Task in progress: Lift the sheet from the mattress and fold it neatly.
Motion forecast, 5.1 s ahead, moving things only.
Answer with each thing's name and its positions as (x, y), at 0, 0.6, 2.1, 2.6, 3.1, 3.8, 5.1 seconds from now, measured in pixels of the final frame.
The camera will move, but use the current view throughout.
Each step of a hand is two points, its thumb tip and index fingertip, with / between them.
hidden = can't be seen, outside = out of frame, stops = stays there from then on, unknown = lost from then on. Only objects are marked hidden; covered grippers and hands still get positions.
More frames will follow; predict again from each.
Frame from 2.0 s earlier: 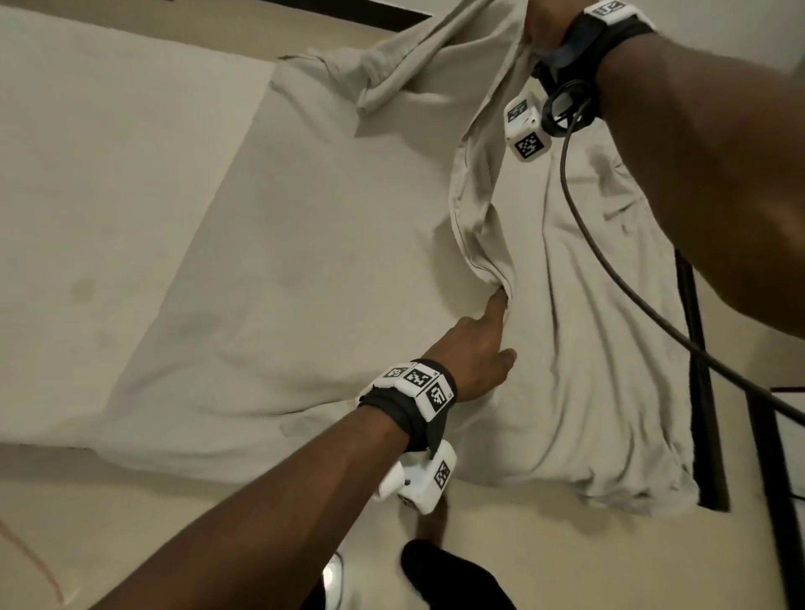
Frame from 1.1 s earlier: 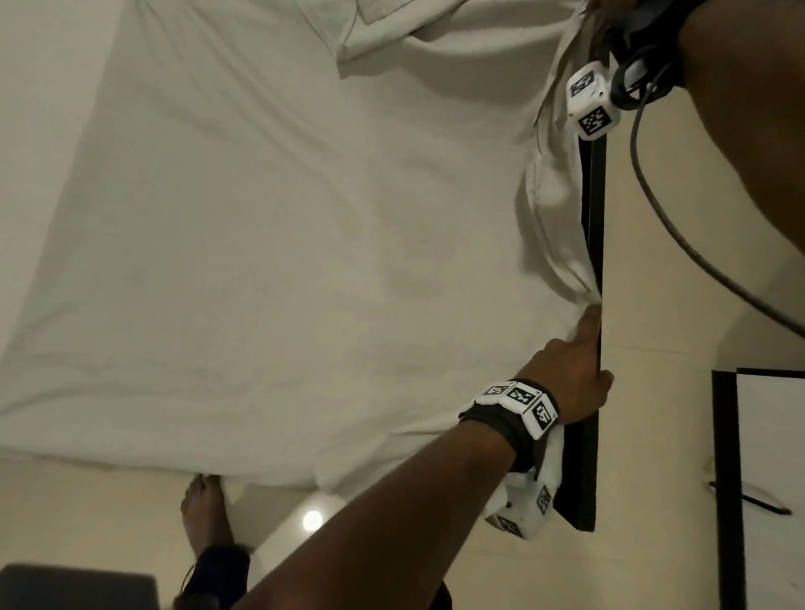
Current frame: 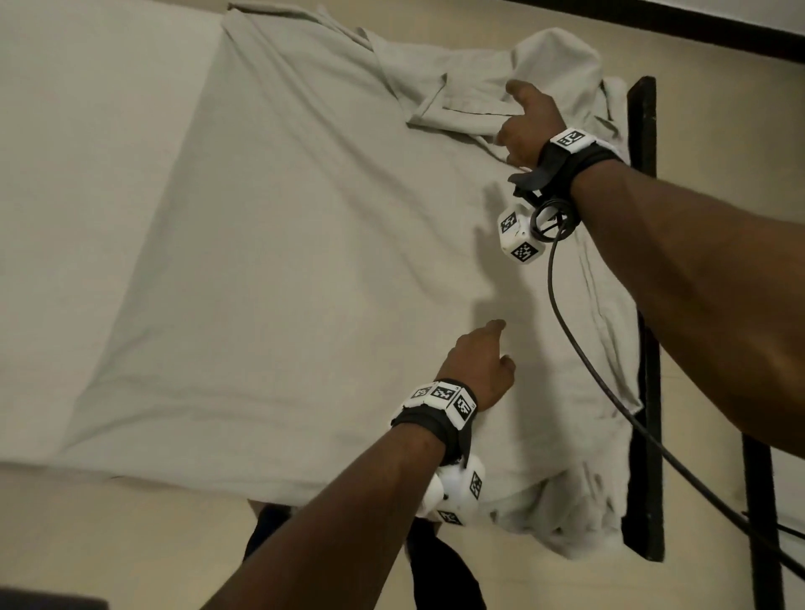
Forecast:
light grey sheet: (365, 277) (365, 277) (443, 301) (515, 288) (505, 286) (501, 288) (487, 280)
left hand: (507, 358)/(500, 321) (165, 337)/(161, 308) (364, 377)/(365, 303) (625, 437)/(620, 354) (636, 435)/(641, 381) (486, 252)/(463, 229) (418, 231)/(403, 237)
right hand: (502, 135)/(505, 88) (164, 196)/(189, 165) (361, 121)/(363, 68) (616, 151)/(651, 83) (633, 217)/(653, 173) (614, 270)/(643, 267) (603, 273)/(637, 273)

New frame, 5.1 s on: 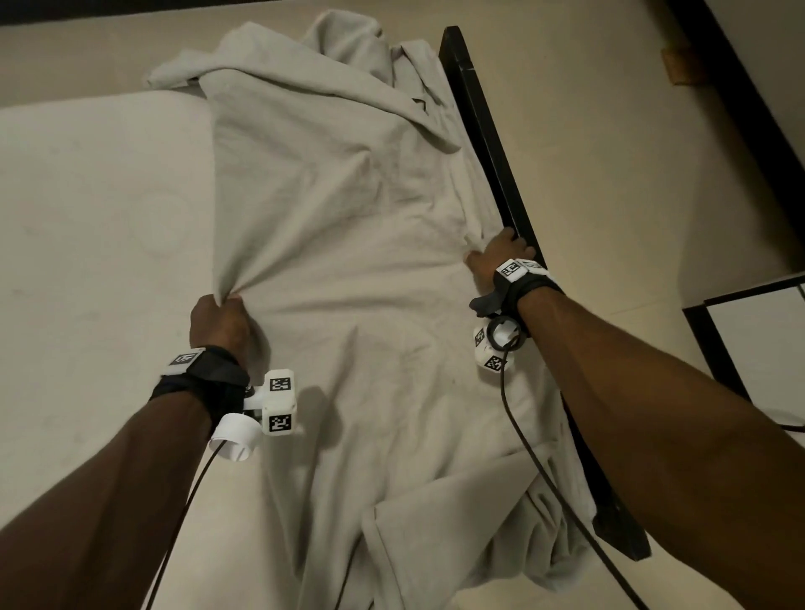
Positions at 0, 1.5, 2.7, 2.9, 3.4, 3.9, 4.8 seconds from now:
light grey sheet: (371, 302) (351, 303) hidden hidden hidden hidden hidden
left hand: (234, 295)/(228, 305) (227, 284)/(242, 283) unknown
right hand: (472, 255)/(509, 240) (434, 241)/(439, 256) unknown

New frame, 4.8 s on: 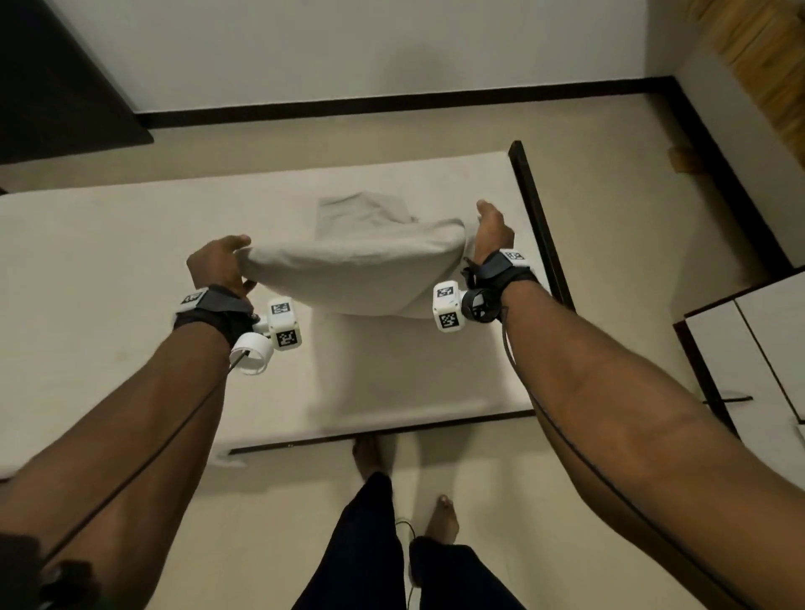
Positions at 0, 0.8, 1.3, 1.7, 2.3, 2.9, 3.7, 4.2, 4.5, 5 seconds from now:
light grey sheet: (365, 262) (371, 282) (375, 262) (380, 267) (381, 268) (379, 267) (374, 265) (366, 277) (369, 284) (369, 286)
left hand: (252, 253)/(251, 246) (288, 259)/(287, 251) (323, 208)/(314, 201) (337, 255)/(319, 269) (349, 258)/(349, 266) (331, 253)/(331, 259) (343, 291)/(336, 292) (362, 307)/(369, 327) (371, 308)/(375, 321) (367, 296)/(372, 296)
right hand: (477, 210)/(476, 228) (453, 231)/(455, 246) (437, 201)/(440, 209) (437, 245)/(461, 264) (421, 248)/(437, 266) (431, 246)/(436, 253) (401, 227)/(414, 219) (362, 241)/(368, 223) (355, 233)/(363, 217) (364, 260)/(380, 258)

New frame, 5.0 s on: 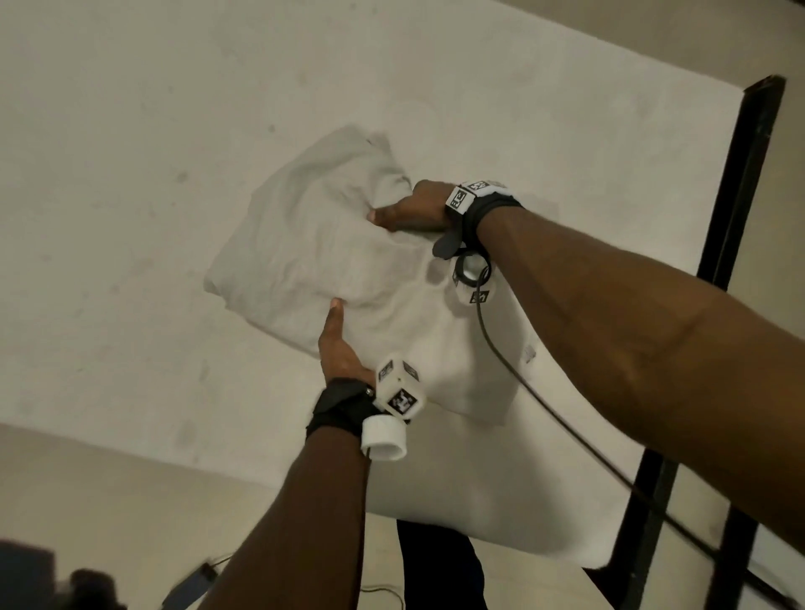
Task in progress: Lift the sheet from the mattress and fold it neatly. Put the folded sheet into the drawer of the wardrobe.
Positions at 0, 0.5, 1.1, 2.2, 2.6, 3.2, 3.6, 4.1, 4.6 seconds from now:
light grey sheet: (365, 270) (333, 124) (364, 259) (387, 294) (575, 559) outside outside outside outside
left hand: (347, 303)/(358, 302) (205, 87)/(211, 124) (277, 289)/(263, 307) (332, 232)/(334, 235) (616, 537)/(551, 456) unknown
right hand: (374, 218)/(411, 215) outside/(447, 12) (449, 261)/(478, 267) (490, 280)/(483, 289) outside unknown

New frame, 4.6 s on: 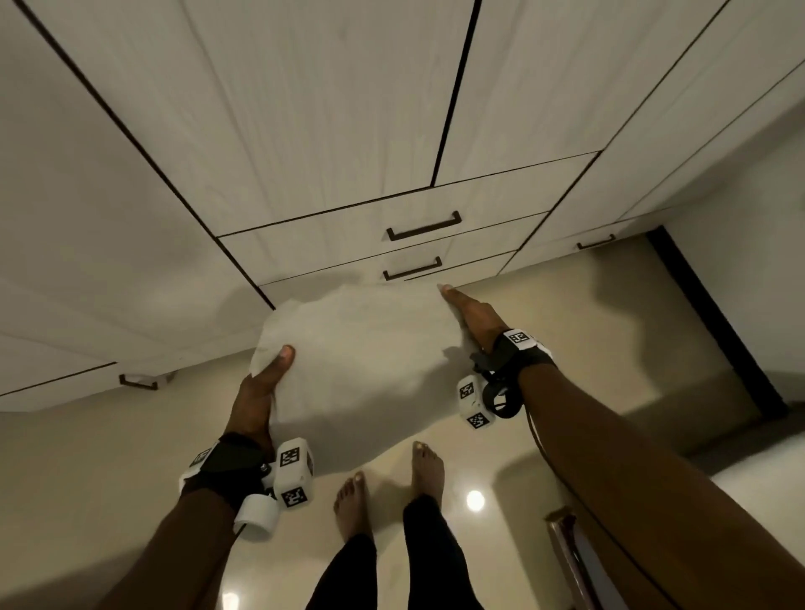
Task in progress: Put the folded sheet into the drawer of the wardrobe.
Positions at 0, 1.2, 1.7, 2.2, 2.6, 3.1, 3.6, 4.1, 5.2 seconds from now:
light grey sheet: (365, 371) hidden hidden (445, 525) outside outside (680, 317) (474, 222) (492, 254)
white wardrobe drawer with black handle: (421, 221) (426, 222) (444, 285) (486, 374) (620, 377) stops
right hand: (441, 275)/(441, 308) (424, 241)/(424, 235) (447, 304)/(448, 301) (471, 362)/(470, 359) (513, 383)/(505, 393) (565, 333)/(528, 357) (588, 167)/(557, 183) (488, 199)/(479, 207) (482, 235)/(486, 256)

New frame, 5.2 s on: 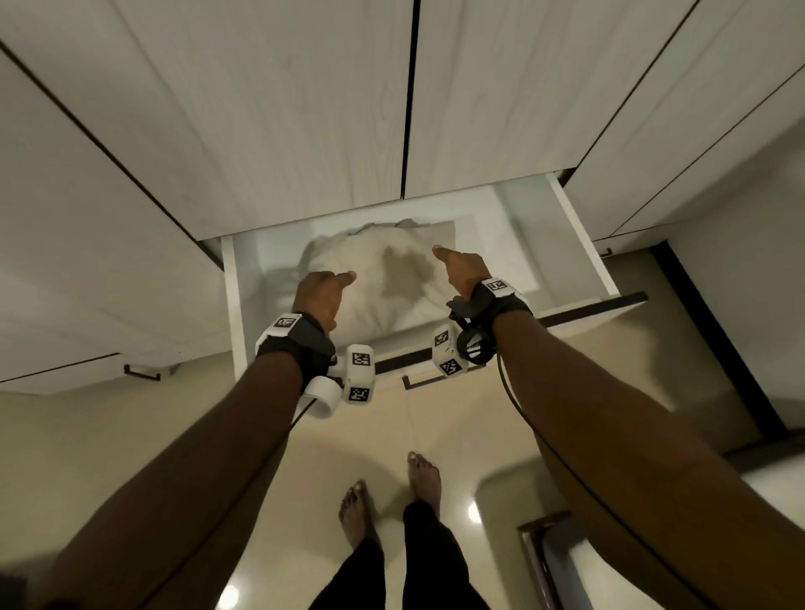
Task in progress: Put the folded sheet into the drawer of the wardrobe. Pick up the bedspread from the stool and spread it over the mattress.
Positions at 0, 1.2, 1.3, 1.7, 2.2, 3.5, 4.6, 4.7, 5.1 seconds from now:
white wardrobe drawer with black handle: (430, 352) (423, 321) (416, 307) (401, 249) (393, 220) (357, 265) hidden hidden hidden
left hand: (354, 275)/(347, 284) (331, 323)/(357, 334) (320, 305)/(355, 321) (296, 247)/(332, 264) (286, 203)/(324, 229) (51, 529)/(84, 525) unknown
right hand: (433, 246)/(444, 266) (432, 307)/(430, 312) (430, 296)/(427, 300) (409, 244)/(410, 245) (400, 209)/(397, 210) (149, 391)/(172, 387) unknown

